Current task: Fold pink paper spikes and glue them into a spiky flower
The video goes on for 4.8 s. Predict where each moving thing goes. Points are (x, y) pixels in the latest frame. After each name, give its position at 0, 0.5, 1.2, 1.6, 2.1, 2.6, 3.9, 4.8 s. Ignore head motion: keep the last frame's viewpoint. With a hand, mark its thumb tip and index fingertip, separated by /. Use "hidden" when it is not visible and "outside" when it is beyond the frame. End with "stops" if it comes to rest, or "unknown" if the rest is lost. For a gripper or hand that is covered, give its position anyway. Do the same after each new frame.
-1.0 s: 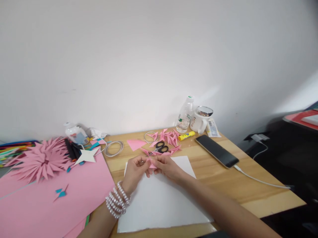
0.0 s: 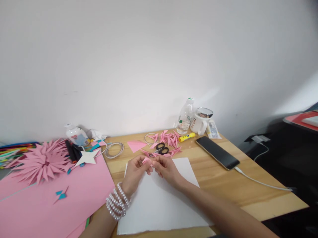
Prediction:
small folded pink paper spike: (148, 161) (152, 159) (154, 160) (155, 159) (155, 159) (156, 159) (154, 160) (155, 162)
right hand: (152, 161)/(154, 166) (153, 161)/(155, 159) (153, 161)/(155, 161) (153, 162)/(156, 163) (154, 161)/(156, 161) (154, 161)/(156, 162) (155, 162)/(153, 157) (155, 163)/(153, 160)

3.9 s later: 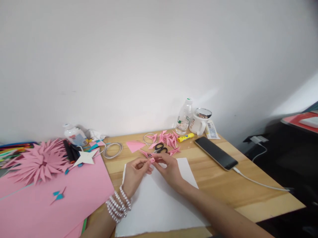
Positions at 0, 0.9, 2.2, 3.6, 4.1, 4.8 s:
left hand: (153, 162)/(152, 163) (153, 164)/(154, 163) (151, 161)/(149, 158) (150, 162)/(148, 156) (152, 163)/(150, 159) (150, 163)/(153, 159)
right hand: (154, 163)/(151, 157) (153, 163)/(151, 160) (154, 161)/(155, 160) (152, 161)/(151, 163) (153, 162)/(153, 166) (152, 163)/(153, 166)

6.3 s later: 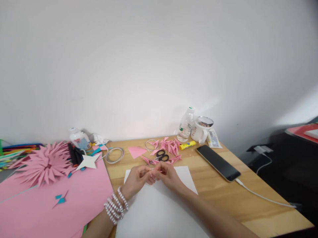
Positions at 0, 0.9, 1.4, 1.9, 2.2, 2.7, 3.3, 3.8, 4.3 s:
small folded pink paper spike: (155, 172) (152, 171) (153, 168) (158, 164) (156, 164) (157, 165) (165, 163) (165, 163) hidden
pink paper square: (137, 151) (137, 151) (137, 151) (137, 151) (137, 151) (137, 151) (135, 156) (134, 150) (156, 160)
left hand: (156, 172)/(155, 175) (154, 171)/(153, 177) (151, 168)/(151, 175) (121, 160)/(122, 152) (123, 162)/(126, 154) (135, 164)/(139, 160) (131, 165)/(137, 161) (128, 159)/(131, 156) (147, 168)/(149, 161)
right hand: (153, 171)/(156, 174) (154, 170)/(153, 169) (154, 168)/(154, 165) (158, 162)/(159, 166) (157, 163)/(159, 168) (153, 170)/(152, 172) (152, 175)/(151, 179) (151, 175)/(151, 177) unknown

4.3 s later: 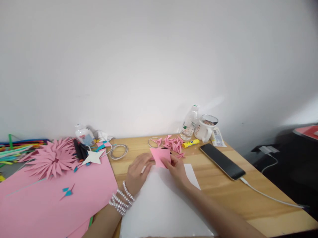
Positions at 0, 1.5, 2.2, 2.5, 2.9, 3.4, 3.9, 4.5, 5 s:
pink paper square: (160, 157) (154, 167) (157, 167) stops
left hand: (151, 165)/(153, 158) (152, 165)/(151, 168) (154, 166)/(157, 161) (154, 166)/(157, 163) (157, 170)/(157, 166) (157, 172)/(156, 168) stops

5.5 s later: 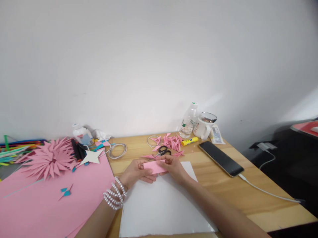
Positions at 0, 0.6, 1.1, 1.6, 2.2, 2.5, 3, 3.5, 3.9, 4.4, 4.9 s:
pink paper square: (155, 167) (156, 171) (158, 174) (159, 173) (156, 170) (156, 169) (153, 171) (153, 171) (155, 174) (156, 175) (153, 174)
left hand: (155, 171)/(158, 167) (158, 175)/(158, 175) (162, 179)/(158, 180) (163, 175)/(161, 179) (156, 163)/(158, 172) (154, 161)/(156, 170) (154, 168)/(156, 167) (156, 169)/(157, 169) (158, 169)/(157, 175) (157, 168)/(153, 178) (153, 168)/(152, 175)
right hand: (159, 162)/(157, 161) (155, 169)/(154, 167) (155, 169)/(159, 173) (156, 168)/(160, 172) (159, 162)/(161, 166) (158, 161)/(161, 166) (157, 163)/(160, 168) (156, 165)/(159, 168) (155, 168)/(158, 171) (159, 169)/(157, 171) (161, 170)/(152, 170)

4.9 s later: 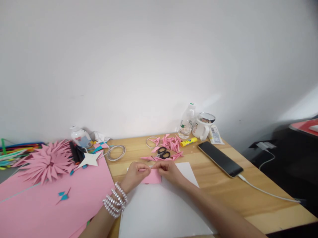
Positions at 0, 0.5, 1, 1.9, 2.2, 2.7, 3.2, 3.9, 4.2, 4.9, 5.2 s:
pink paper square: (153, 176) (152, 173) (153, 171) (154, 166) (151, 169) (149, 170) (152, 166) (151, 169) (152, 172) (156, 169) (154, 172)
left hand: (152, 170)/(151, 177) (152, 169)/(152, 173) (148, 169)/(149, 172) (150, 167)/(151, 162) (147, 160)/(146, 166) (142, 155)/(139, 165) (152, 166)/(151, 163) (152, 167)/(152, 160) (151, 167)/(155, 162) (153, 167)/(156, 163) (155, 170)/(155, 171)
right hand: (160, 172)/(151, 172) (156, 165)/(153, 165) (155, 165)/(156, 168) (159, 159)/(158, 160) (155, 171)/(154, 160) (154, 173)/(154, 161) (156, 163)/(158, 159) (155, 167)/(154, 168) (157, 164)/(156, 166) (157, 165)/(156, 155) (156, 167)/(155, 159)

